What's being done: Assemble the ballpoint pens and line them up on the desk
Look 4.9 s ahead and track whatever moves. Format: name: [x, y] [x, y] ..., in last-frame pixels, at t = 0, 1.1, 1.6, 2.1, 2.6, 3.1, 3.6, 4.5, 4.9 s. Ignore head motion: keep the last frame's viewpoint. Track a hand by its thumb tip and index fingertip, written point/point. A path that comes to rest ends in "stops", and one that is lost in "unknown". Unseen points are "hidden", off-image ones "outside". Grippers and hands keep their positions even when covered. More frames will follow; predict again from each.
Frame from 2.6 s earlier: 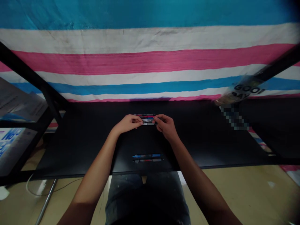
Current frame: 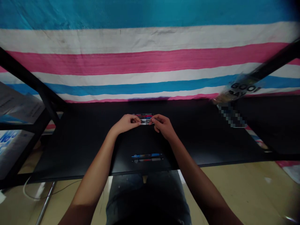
right hand: [152, 119]/[151, 120] [151, 120]/[150, 122] [151, 119]/[150, 121] [153, 117]/[151, 117] [157, 114]/[155, 116] [157, 115]/[155, 114] [156, 115]/[154, 114] [152, 119]/[150, 118] [153, 117]/[150, 117]

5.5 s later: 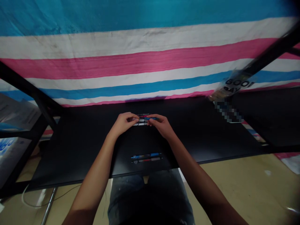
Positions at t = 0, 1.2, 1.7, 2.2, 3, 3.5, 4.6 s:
blue ballpoint pen (clear barrel): [135, 119] [130, 122] stops
left hand: [138, 120]/[139, 120] [134, 115]/[137, 112] [135, 116]/[138, 111] [136, 116]/[140, 112] [136, 117]/[140, 112] [136, 117]/[139, 110] [136, 118]/[140, 114]
right hand: [149, 120]/[147, 117] [150, 119]/[150, 116] [151, 116]/[150, 118] [150, 118]/[151, 116] [152, 117]/[151, 116] [152, 117]/[153, 115] [154, 114]/[153, 121]

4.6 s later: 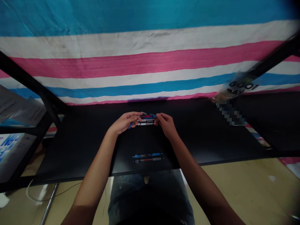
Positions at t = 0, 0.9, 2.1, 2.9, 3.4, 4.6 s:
blue ballpoint pen (clear barrel): [133, 124] [139, 122] [141, 125] [143, 123] [142, 123] [140, 116]
blue pen grip section: [153, 116] [152, 119] [147, 125] [147, 123] [147, 123] [148, 120]
left hand: [139, 118]/[143, 114] [141, 122]/[143, 120] [141, 127]/[145, 125] [140, 127]/[144, 123] [139, 127]/[143, 123] [130, 106]/[136, 113]
right hand: [156, 115]/[156, 121] [155, 119]/[154, 118] [148, 125]/[148, 123] [149, 122]/[150, 123] [149, 123]/[149, 123] [150, 119]/[152, 127]

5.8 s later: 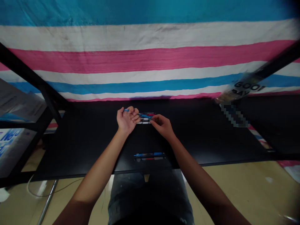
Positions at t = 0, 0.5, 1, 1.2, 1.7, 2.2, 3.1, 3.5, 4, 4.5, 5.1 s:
blue pen grip section: [145, 116] [145, 114] [143, 111] [144, 111] [142, 113] [143, 114] [145, 114] [145, 112] stops
left hand: [124, 104]/[129, 114] [123, 103]/[129, 111] [119, 101]/[126, 110] stops
right hand: [150, 121]/[151, 120] [156, 116]/[154, 119] stops

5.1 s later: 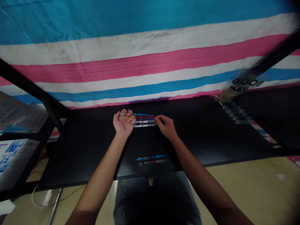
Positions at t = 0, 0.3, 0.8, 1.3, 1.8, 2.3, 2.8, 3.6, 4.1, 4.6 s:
blue ballpoint pen (clear barrel): [134, 114] [134, 114] [135, 115] [141, 118] [144, 119] [146, 128] stops
blue pen grip section: [142, 115] [142, 115] [143, 115] [150, 119] [151, 119] [152, 128] stops
left hand: [120, 108]/[123, 115] [121, 109]/[123, 116] [121, 108]/[124, 116] [135, 108]/[135, 117] [135, 118]/[135, 118] [135, 129]/[136, 130] [135, 129]/[137, 129] [139, 128]/[139, 129] [139, 128]/[139, 129] [139, 121]/[139, 123]
right hand: [156, 118]/[154, 121] [156, 119]/[154, 121] [156, 118]/[155, 121] [152, 123]/[149, 121] [156, 121]/[151, 119] [155, 128]/[154, 128] [156, 129]/[154, 129] [156, 129]/[156, 129] [155, 128]/[154, 128] [155, 156]/[151, 152]

